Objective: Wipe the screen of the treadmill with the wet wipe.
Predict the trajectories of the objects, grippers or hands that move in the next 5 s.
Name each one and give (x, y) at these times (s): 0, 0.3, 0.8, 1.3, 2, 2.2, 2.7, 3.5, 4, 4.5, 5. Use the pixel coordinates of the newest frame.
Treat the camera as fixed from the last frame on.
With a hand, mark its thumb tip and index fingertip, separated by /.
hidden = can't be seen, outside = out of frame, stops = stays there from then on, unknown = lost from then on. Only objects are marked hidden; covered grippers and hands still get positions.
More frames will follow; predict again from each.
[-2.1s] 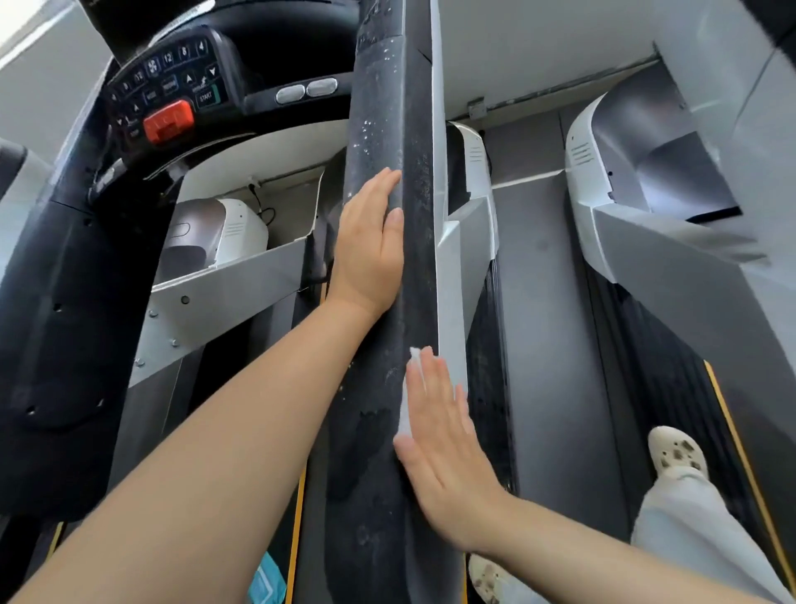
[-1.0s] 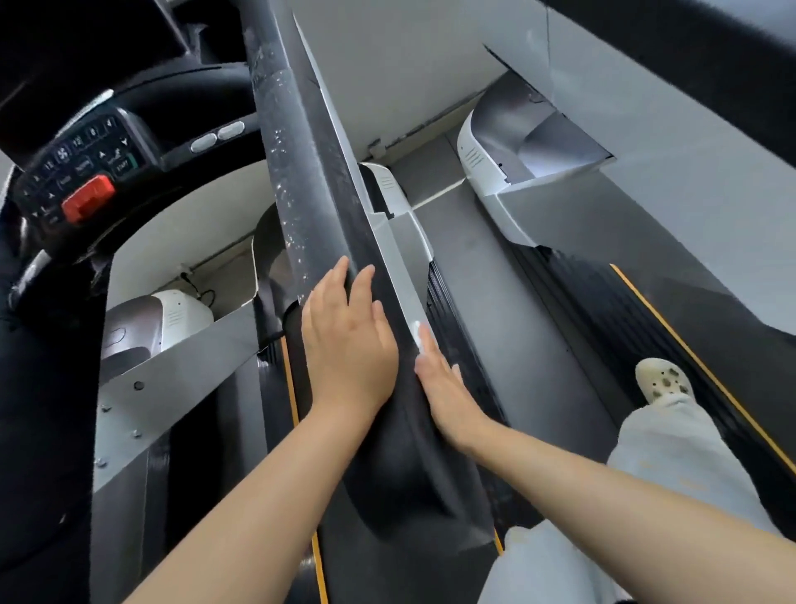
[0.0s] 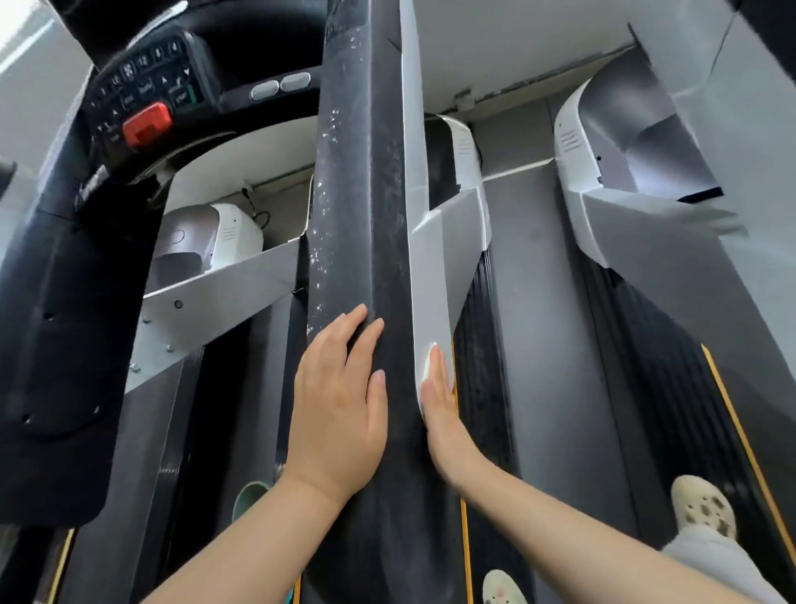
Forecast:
white wet wipe: (425, 371) (429, 342) (434, 302) (437, 271) (444, 354) (439, 442) (442, 421) (388, 339) (406, 467) (438, 417) (441, 454)
right hand: (422, 369)/(435, 340) (440, 296)/(441, 287) (445, 294)/(447, 287) (441, 271)/(443, 264) (449, 353)/(453, 341) (430, 440)/(444, 412) (438, 423)/(438, 401) (389, 377)/(400, 316) (409, 468)/(424, 413) (437, 433)/(445, 399) (442, 434)/(434, 419)

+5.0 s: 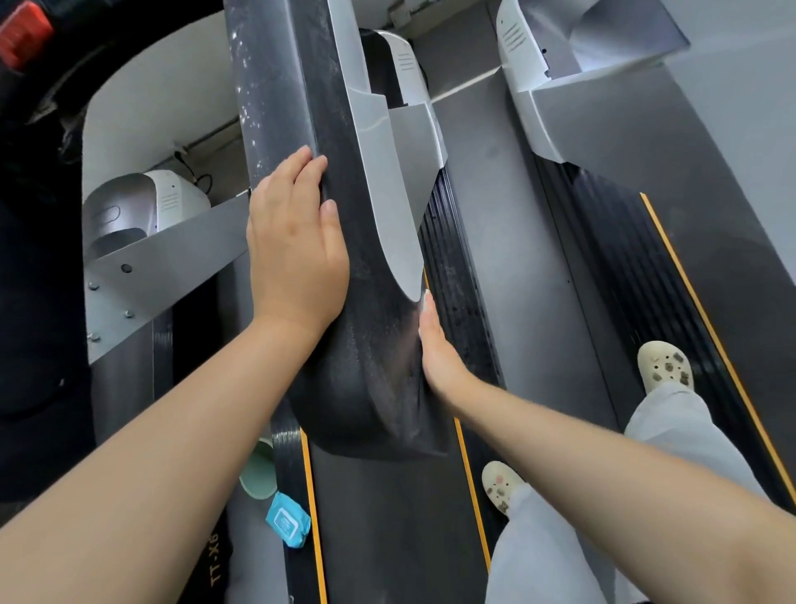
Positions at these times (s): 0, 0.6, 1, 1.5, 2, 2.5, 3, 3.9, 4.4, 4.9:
white wet wipe: (424, 325) (434, 367) (423, 348) (405, 318) (381, 279) (339, 293) (293, 268) (329, 416) (346, 436) (315, 397)
left hand: (325, 199)/(315, 159) (324, 198)/(315, 158) (325, 197)/(316, 157) (323, 197)/(314, 155) (325, 198)/(318, 158) (289, 212)/(289, 166) (294, 348)/(278, 289) (376, 465)/(323, 443) (360, 488)/(294, 456) (364, 418)/(313, 401)
right hand: (421, 306)/(413, 306) (426, 362)/(427, 362) (447, 376)/(436, 376) (429, 337)/(420, 336) (375, 295)/(399, 252) (327, 330)/(346, 256) (294, 337)/(299, 240) (415, 419)/(348, 415) (372, 443)/(303, 435) (374, 361)/(326, 404)

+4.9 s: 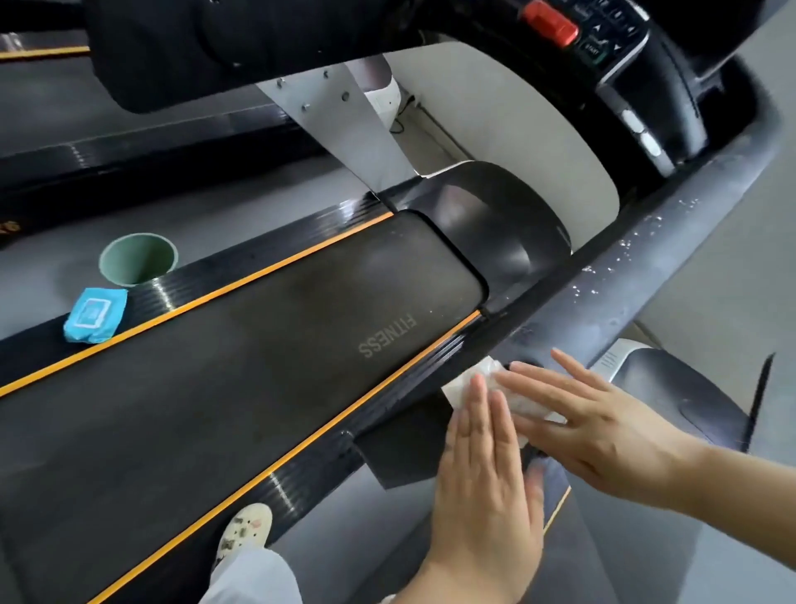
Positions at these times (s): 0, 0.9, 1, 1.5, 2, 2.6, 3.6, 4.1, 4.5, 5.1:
white wet wipe: (488, 386) (474, 405) (500, 385) (450, 432) (418, 439) (382, 447) (389, 486) (361, 475) (364, 474) (357, 434)
left hand: (533, 449)/(485, 387) (500, 434)/(450, 383) (500, 386)/(467, 354) (445, 438)/(413, 391) (433, 443)/(382, 411) (409, 441)/(369, 441) (336, 466)/(378, 453) (312, 431)/(371, 436) (361, 473)/(363, 448) (348, 445)/(362, 434)
right hand: (537, 423)/(485, 398) (517, 447)/(478, 405) (534, 435)/(505, 387) (519, 438)/(486, 407) (456, 421)/(446, 378) (441, 425)/(429, 383) (435, 435)/(419, 403) stops

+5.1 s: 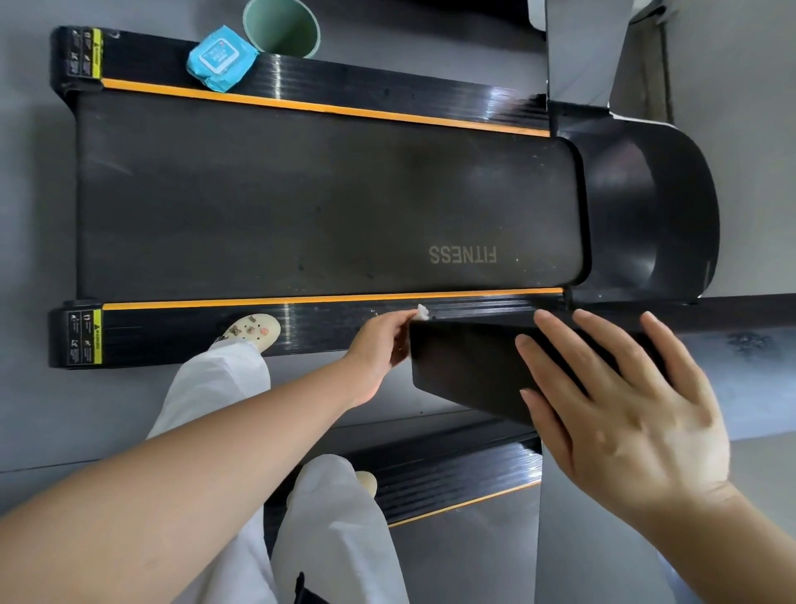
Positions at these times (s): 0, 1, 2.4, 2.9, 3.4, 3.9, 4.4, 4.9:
white wet wipe: (420, 314) (411, 320) (456, 400) (424, 390) (411, 358) (477, 340) (551, 343) (632, 333)
left hand: (405, 317)/(425, 316) (394, 308)/(418, 309) (425, 374)/(490, 395) (393, 354)/(428, 369) (395, 310)/(432, 334) (467, 333)/(480, 305) (549, 327)/(569, 315) (605, 380)/(612, 292)
right hand: (533, 369)/(535, 330) (534, 366)/(536, 330) (534, 381)/(529, 339) (654, 330)/(624, 294) (662, 332)/(624, 303) (667, 332)/(629, 300) (674, 334)/(652, 276) (790, 411)/(776, 373)

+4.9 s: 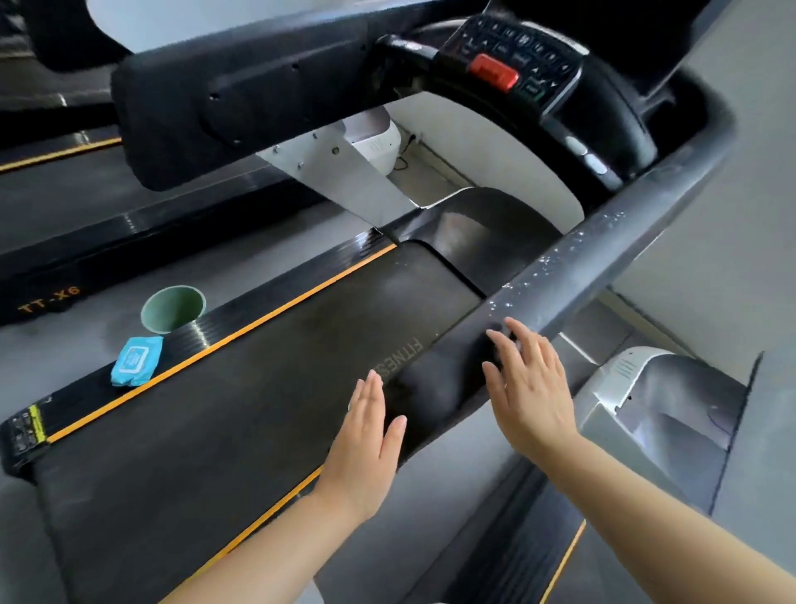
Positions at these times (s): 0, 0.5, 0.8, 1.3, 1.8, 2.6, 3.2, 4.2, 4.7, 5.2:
white wet wipe: (395, 377) (420, 344) (461, 342) (484, 366) (507, 335) (485, 317) (513, 306) (490, 322) (503, 308) (486, 314)
left hand: (397, 409)/(378, 363) (449, 398)/(431, 367) (477, 415)/(458, 372) (485, 398)/(476, 386) (489, 358)/(529, 334) (464, 343)/(498, 293) (452, 356)/(487, 286) (460, 342)/(494, 312) (487, 293)/(487, 301) (467, 334)/(492, 280)
right hand: (489, 360)/(493, 339) (509, 367)/(498, 333) (532, 359)/(504, 320) (548, 359)/(514, 309) (533, 354)/(525, 308) (472, 344)/(501, 326) (490, 326)/(499, 319) (480, 364)/(481, 335) (524, 338)/(526, 312) (478, 337)/(476, 323)

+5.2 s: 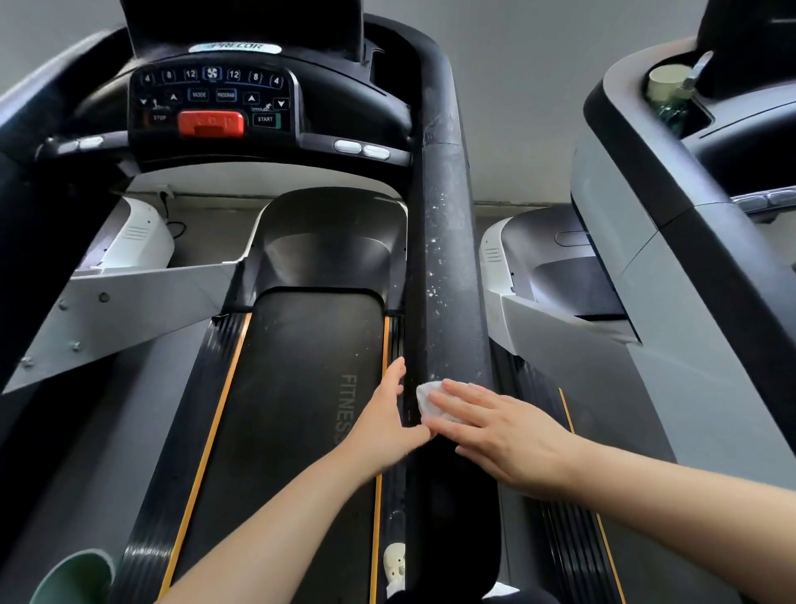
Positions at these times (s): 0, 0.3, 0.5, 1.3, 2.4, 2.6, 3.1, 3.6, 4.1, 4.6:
white wet wipe: (434, 400) (439, 325) (427, 386) (433, 386) (429, 366) (434, 386) (438, 285) (410, 254) (429, 319) (423, 190)
left hand: (433, 427)/(402, 354) (443, 448)/(399, 355) (441, 451)/(395, 356) (439, 446)/(395, 356) (441, 447)/(399, 355) (444, 448)/(401, 354) (443, 447)/(404, 332) (440, 385)/(406, 289) (396, 325)/(416, 257) (393, 262)/(409, 200)
right hand: (453, 435)/(430, 410) (454, 350)/(440, 329) (449, 407)/(431, 384) (445, 431)/(443, 386) (428, 407)/(442, 375) (431, 426)/(446, 397) (432, 319)/(440, 281) (403, 270)/(411, 241) (411, 346)/(443, 325) (415, 211)/(429, 184)

